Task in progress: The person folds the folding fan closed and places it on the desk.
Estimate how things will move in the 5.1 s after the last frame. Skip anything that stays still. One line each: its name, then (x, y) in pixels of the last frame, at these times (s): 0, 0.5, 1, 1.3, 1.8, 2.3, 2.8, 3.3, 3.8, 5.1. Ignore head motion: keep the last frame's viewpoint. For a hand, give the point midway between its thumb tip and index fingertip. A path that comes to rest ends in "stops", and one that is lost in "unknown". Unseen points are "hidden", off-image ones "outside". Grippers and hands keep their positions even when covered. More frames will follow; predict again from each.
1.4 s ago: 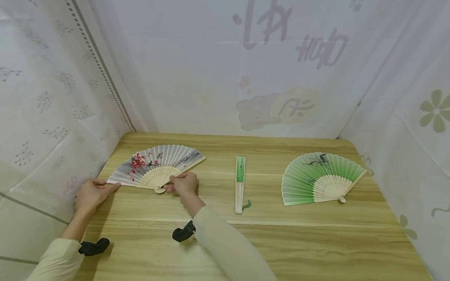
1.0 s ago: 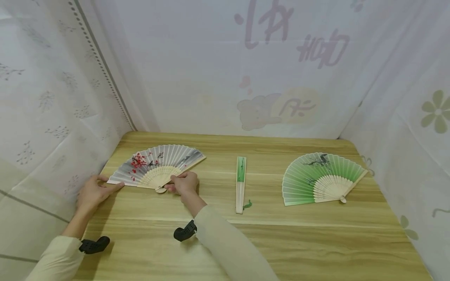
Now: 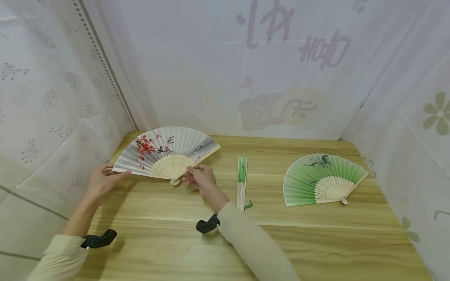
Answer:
white folding fan with red blossoms: (169, 154) (194, 139) (223, 134) (236, 134) (242, 133) (241, 133) (241, 134) (241, 134) (241, 136) (241, 138)
left hand: (117, 170) (139, 156) (169, 148) (183, 147) (187, 145) (187, 143) (189, 140) (190, 139) (192, 137) (197, 134)
right hand: (181, 169) (207, 157) (235, 156) (248, 157) (254, 157) (254, 157) (252, 155) (252, 155) stops

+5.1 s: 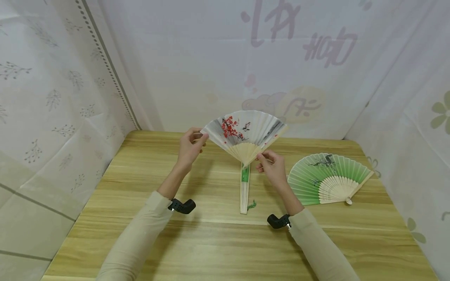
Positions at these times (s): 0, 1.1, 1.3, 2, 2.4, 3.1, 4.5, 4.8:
left hand: (201, 133) (206, 131) (208, 130) (208, 131) (209, 132) (210, 132) (213, 132) (215, 132)

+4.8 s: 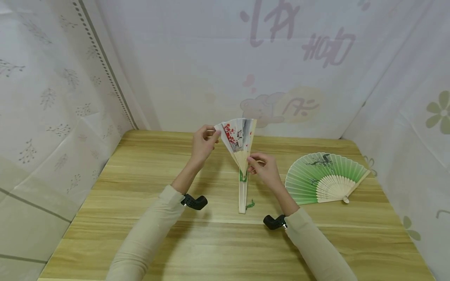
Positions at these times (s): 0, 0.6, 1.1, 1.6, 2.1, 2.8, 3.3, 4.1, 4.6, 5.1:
left hand: (213, 131) (215, 130) (217, 132) (218, 132) (218, 132) (221, 133) (227, 144) (228, 146) stops
right hand: (242, 159) (240, 160) (238, 161) (236, 161) stops

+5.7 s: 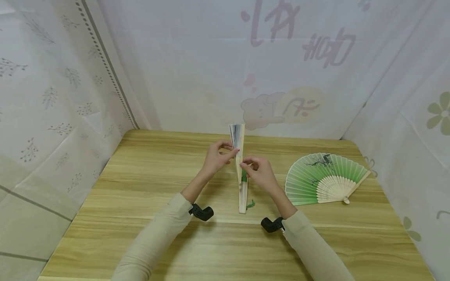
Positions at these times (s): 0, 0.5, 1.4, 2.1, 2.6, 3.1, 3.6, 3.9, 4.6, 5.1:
white folding fan with red blossoms: (238, 155) (237, 155) (237, 155) (239, 156) (239, 157) (237, 158) (237, 159) (235, 160) (229, 162) (219, 166)
left hand: (230, 149) (229, 149) (230, 150) (232, 153) (231, 151) (231, 152) (230, 153) (228, 154) (221, 164) (211, 167)
right hand: (235, 164) (231, 163) (234, 164) (235, 162) (236, 164) (234, 164) (235, 163) (233, 164) (225, 167) (216, 170)

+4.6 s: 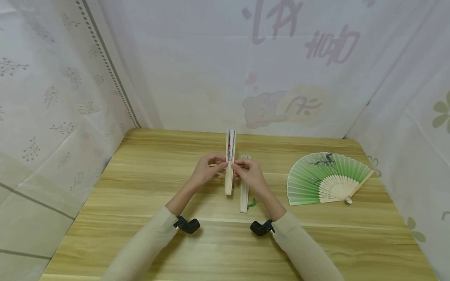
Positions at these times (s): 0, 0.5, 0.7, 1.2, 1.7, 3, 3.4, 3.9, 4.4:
white folding fan with red blossoms: (230, 162) (220, 166) (217, 168) (213, 171) (207, 174) (198, 180) stops
left hand: (222, 163) (212, 166) (208, 168) (203, 171) (196, 173) (188, 180) (189, 179) (208, 176) (233, 178)
right hand: (226, 166) (217, 169) (214, 171) (210, 174) (203, 177) (195, 184) (205, 179) (230, 168) (266, 162)

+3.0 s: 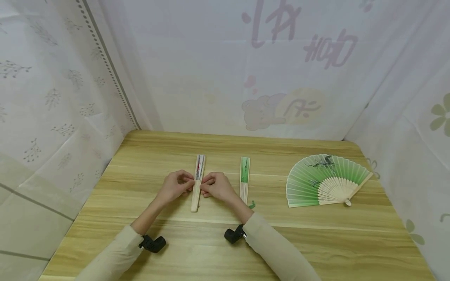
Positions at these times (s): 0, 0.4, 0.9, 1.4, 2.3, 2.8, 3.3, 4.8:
left hand: (187, 182) (189, 180) (208, 177) (232, 179) (272, 198) (282, 204) (285, 207) (284, 207)
right hand: (195, 186) (205, 180) (229, 170) (265, 164) (319, 171) (342, 179) (352, 186) (350, 189)

